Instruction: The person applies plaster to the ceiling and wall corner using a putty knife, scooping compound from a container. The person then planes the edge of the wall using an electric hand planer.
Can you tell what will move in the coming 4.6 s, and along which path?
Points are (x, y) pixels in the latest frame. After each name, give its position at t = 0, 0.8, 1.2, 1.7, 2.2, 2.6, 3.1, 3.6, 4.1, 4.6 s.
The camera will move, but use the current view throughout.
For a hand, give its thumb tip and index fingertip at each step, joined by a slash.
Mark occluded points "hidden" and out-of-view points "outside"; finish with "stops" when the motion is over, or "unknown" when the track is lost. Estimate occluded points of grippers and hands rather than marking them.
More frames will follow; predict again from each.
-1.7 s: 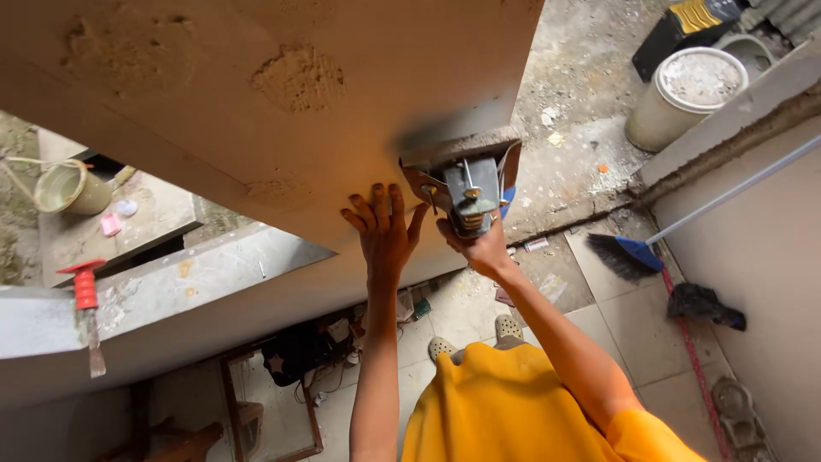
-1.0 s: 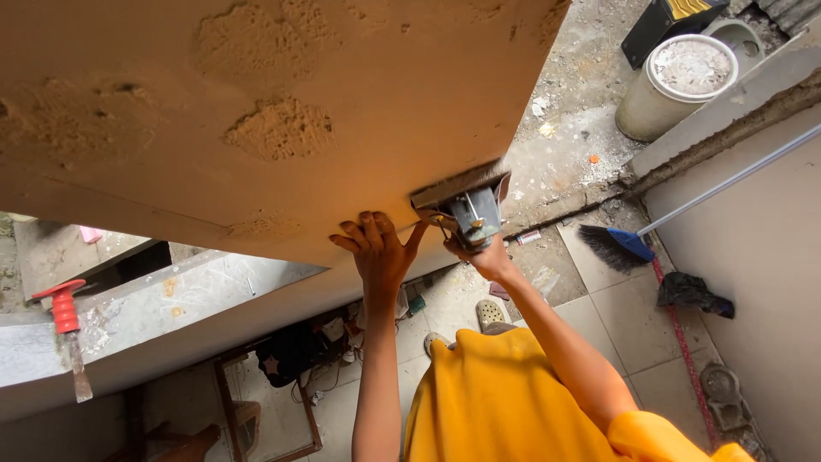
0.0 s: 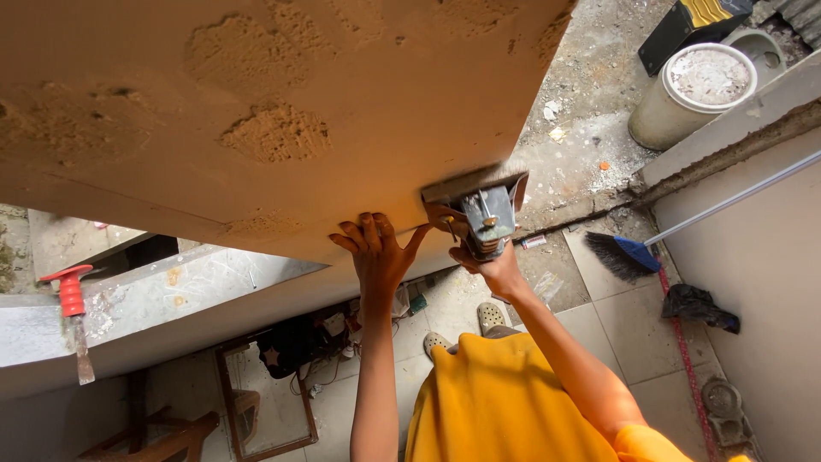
hand sander with rectangular pad: (480, 212) (475, 216) (491, 193) (477, 212) (472, 214) (486, 210) (477, 210) (488, 186) (493, 190) (496, 199)
left hand: (424, 227)/(376, 210) (427, 226)/(384, 207) (428, 227)/(381, 210) (429, 228)/(383, 211) (426, 227)/(378, 210) (425, 227)/(388, 210) (423, 228)/(391, 212) (423, 225)/(387, 205) (417, 231)/(381, 214) (409, 235)/(385, 217)

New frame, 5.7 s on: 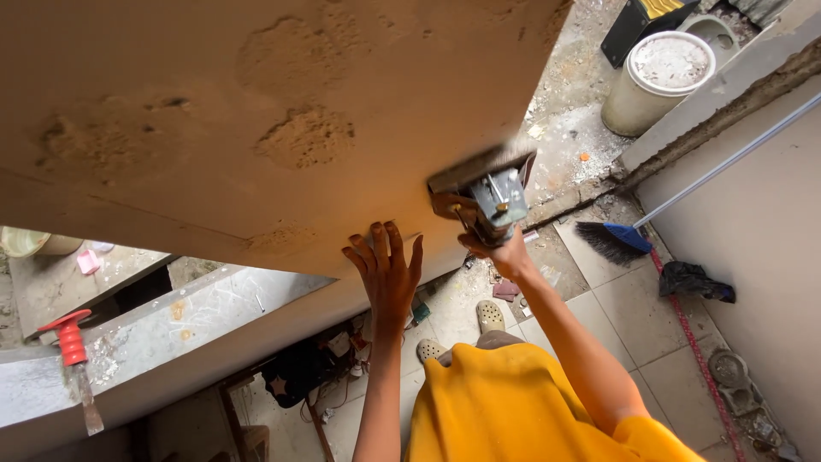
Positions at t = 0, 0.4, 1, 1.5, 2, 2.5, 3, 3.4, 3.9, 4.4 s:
hand sander with rectangular pad: (488, 195) (484, 202) (482, 181) (473, 194) (472, 201) (503, 190) (481, 200) (471, 204) (471, 196) (484, 189)
left hand: (420, 238)/(391, 224) (431, 236)/(390, 221) (426, 232)/(380, 217) (430, 233)/(384, 218) (429, 229)/(389, 216) (423, 232)/(402, 212) (423, 222)/(408, 202) (411, 220)/(404, 200) (407, 224)/(396, 202) (405, 231)/(397, 209)
right hand: (463, 242)/(462, 220) (459, 241)/(460, 227) (461, 234)/(460, 213) (455, 240)/(451, 215) (454, 244)/(450, 216) (479, 243)/(477, 230) (468, 240)/(468, 224) (467, 245)/(464, 233) (458, 243)/(458, 225) (462, 245)/(466, 240)

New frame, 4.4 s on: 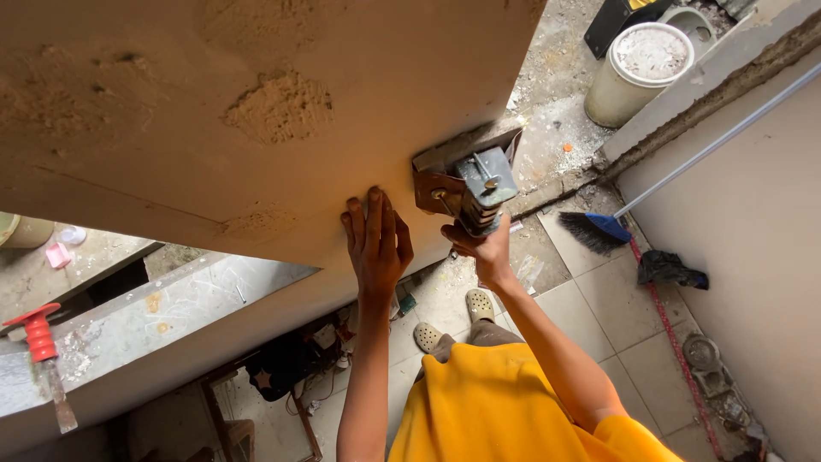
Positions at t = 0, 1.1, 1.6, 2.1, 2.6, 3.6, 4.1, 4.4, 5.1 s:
hand sander with rectangular pad: (472, 177) (478, 169) (482, 169) (494, 125) (479, 110) (495, 37) (528, 31) (505, 56) (489, 134)
left hand: (392, 219)/(384, 195) (395, 217)/(384, 196) (405, 204)/(395, 177) (408, 183)/(404, 150) (398, 184)/(389, 154) stops
right hand: (449, 233)/(453, 228) (470, 236)/(467, 229) (475, 220)/(475, 219) (496, 188)/(500, 189) (481, 185)/(489, 189) (489, 158)/(499, 170) (508, 151)/(504, 168) (496, 161)/(502, 179) (487, 178)/(489, 194)

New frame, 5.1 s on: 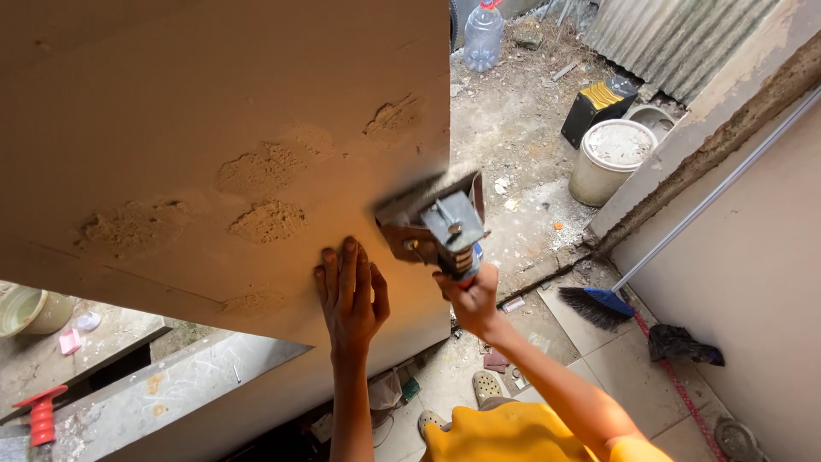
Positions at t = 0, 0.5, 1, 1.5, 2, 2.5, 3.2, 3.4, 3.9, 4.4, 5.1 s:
hand sander with rectangular pad: (440, 223) (440, 215) (443, 181) (450, 150) (422, 108) (415, 122) (416, 157) (416, 151) (416, 179) (434, 199) (443, 120)
left hand: (371, 268)/(360, 244) (372, 269)/(359, 246) (371, 270)/(363, 247) (372, 273)/(364, 246) (354, 277)/(348, 251) (353, 275)/(346, 248) (357, 273)/(343, 250) (357, 275)/(342, 252) (357, 274)/(344, 248) (361, 274)/(351, 247) (362, 270)/(347, 248)
right hand: (441, 259)/(446, 271) (437, 263)/(444, 272) (441, 247)/(447, 256) (444, 236)/(452, 254) (422, 221)/(432, 244) (410, 236)/(422, 259) (424, 249)/(437, 259) (427, 250)/(432, 262) (417, 252)/(430, 276) (421, 255)/(423, 266) (432, 225)/(434, 244)

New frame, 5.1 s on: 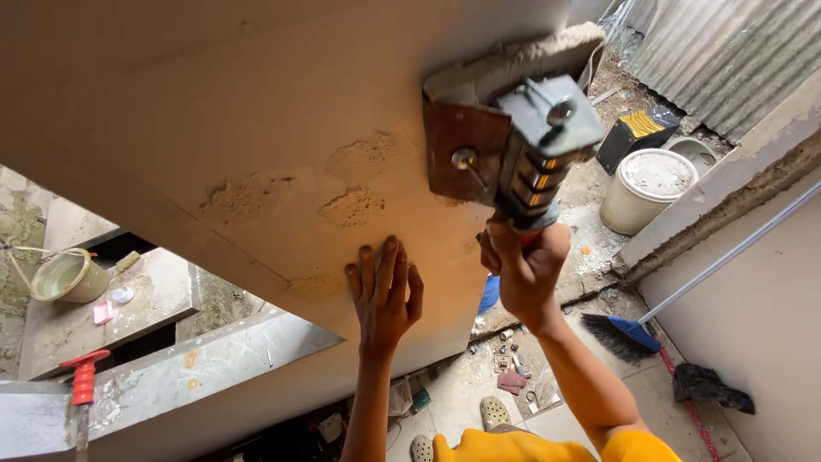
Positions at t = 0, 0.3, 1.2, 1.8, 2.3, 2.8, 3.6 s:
hand sander with rectangular pad: (520, 131) (511, 143) (516, 114) (513, 168) (502, 200) (509, 192) (502, 185)
right hand: (496, 229)/(495, 248) (495, 244)/(500, 269) (501, 233)/(504, 256) (492, 246)/(489, 259) (481, 251)/(482, 266) (484, 253)/(486, 268) (488, 255)/(496, 277)

